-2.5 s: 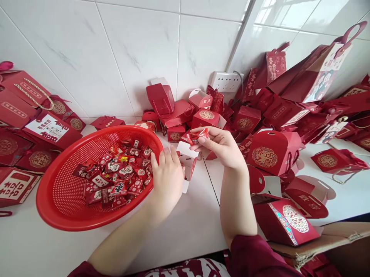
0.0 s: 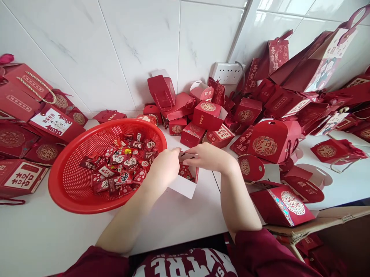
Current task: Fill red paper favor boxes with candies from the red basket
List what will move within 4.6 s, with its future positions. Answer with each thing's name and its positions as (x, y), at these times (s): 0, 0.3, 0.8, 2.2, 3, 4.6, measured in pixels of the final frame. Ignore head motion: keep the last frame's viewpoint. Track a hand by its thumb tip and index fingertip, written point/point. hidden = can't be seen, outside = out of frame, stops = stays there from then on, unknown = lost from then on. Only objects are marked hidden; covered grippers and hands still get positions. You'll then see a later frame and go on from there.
red favor box with cord handle: (186, 172) (186, 170) (189, 170) (194, 160) (196, 165) outside
left hand: (173, 160)/(181, 150) (171, 160)/(177, 160) (178, 158)/(178, 164) (190, 153)/(192, 141) (200, 177)/(197, 152) outside
right hand: (185, 162)/(188, 164) (201, 158)/(192, 162) (199, 193)/(192, 164) (198, 152)/(196, 140) (202, 159)/(197, 158) (198, 166)/(198, 166)

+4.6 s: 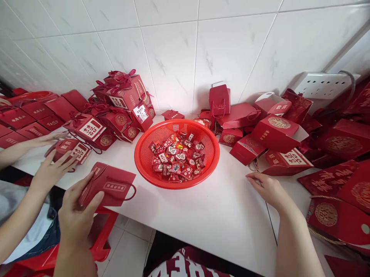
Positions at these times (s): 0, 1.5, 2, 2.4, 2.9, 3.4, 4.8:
red favor box with cord handle: (108, 186) (107, 158) stops
red favor box with cord handle: (220, 100) (220, 100) (220, 100) (214, 96) (250, 160) (246, 190) (235, 182)
right hand: (249, 179)/(247, 179) (246, 158)/(240, 157) (229, 106)/(225, 103) (220, 96)/(214, 94) (272, 149)/(266, 153) (270, 206)/(257, 203) (249, 202)/(245, 185)

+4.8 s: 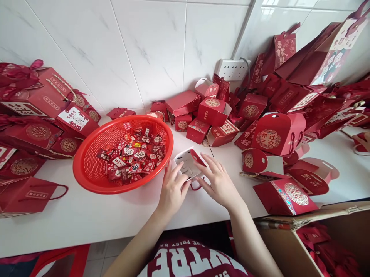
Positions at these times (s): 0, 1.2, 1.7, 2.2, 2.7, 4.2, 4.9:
red favor box with cord handle: (190, 165) (192, 161) (197, 156) hidden hidden (191, 154) (185, 154)
red patterned wrapped candy: hidden hidden hidden hidden (148, 151) (188, 148) (189, 155)
left hand: (188, 181)/(188, 181) (188, 165)/(191, 165) (188, 168)/(189, 161) unknown
right hand: (200, 177)/(195, 165) (203, 152)/(202, 165) (165, 143)/(160, 144) unknown

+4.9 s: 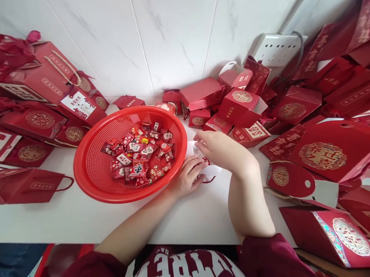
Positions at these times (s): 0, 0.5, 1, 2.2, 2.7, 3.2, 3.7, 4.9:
red favor box with cord handle: (201, 162) hidden hidden (212, 155) (211, 156) (207, 154) (210, 154) (205, 158)
candy packet with black character: (138, 168) (141, 163) (144, 157) (166, 137) (156, 123) (141, 148) stops
small red wrapped candy: hidden hidden hidden hidden hidden hidden (154, 153) (212, 135)
right hand: (199, 143)/(197, 145) (141, 165)/(135, 171) (149, 160)/(145, 153) (155, 147)/(158, 144) (160, 132)/(160, 127) (161, 159)/(156, 157) (159, 162)/(157, 159) (218, 132)/(207, 136)

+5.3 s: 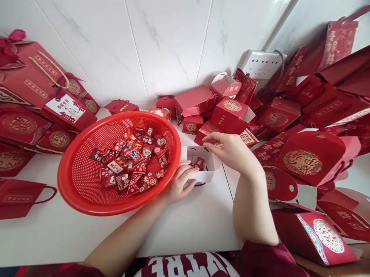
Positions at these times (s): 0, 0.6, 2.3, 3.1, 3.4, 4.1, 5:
red favor box with cord handle: (198, 164) (201, 169) (202, 158) (200, 157) (201, 156) (201, 156) (200, 169)
orange-red wrapped candy: hidden hidden hidden hidden hidden (110, 187) (224, 150)
left hand: (194, 180)/(199, 169) (195, 187)/(201, 181) (194, 186)/(198, 177) (194, 185)/(199, 171) (195, 186)/(196, 178) (194, 187)/(197, 172) (196, 186)/(203, 180)
right hand: (206, 144)/(203, 144) (204, 150)/(200, 150) (110, 180)/(99, 179) (126, 165)/(120, 166) (107, 192)/(112, 187) (121, 192)/(120, 197) (218, 160)/(212, 149)

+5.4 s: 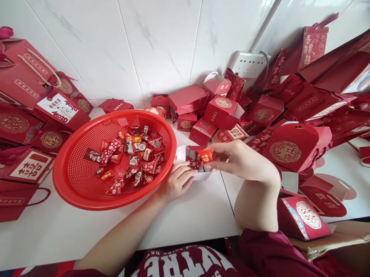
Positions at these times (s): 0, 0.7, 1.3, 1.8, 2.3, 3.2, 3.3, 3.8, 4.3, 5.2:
red favor box with cord handle: (195, 162) (194, 158) (200, 165) (201, 166) (200, 158) (202, 157) (202, 153) (190, 155) (195, 158) (197, 161)
orange-red wrapped candy: (205, 157) (192, 155) hidden hidden hidden hidden hidden hidden hidden hidden
left hand: (192, 178)/(198, 172) (186, 175)/(196, 166) (191, 177)/(193, 164) (206, 195)/(215, 193) (200, 188)/(210, 178) (194, 181)/(179, 160) (196, 180)/(184, 157) (182, 166)/(185, 154) (187, 170)/(194, 161) (189, 173)/(196, 161)
right hand: (205, 165)/(203, 163) (213, 144)/(209, 128) (217, 157)/(207, 156) (219, 158)/(208, 157) (220, 157)/(209, 157) (223, 147)/(216, 159) (222, 146)/(216, 159) (200, 159)/(201, 148) (201, 159)/(205, 135) (202, 156)/(198, 157)

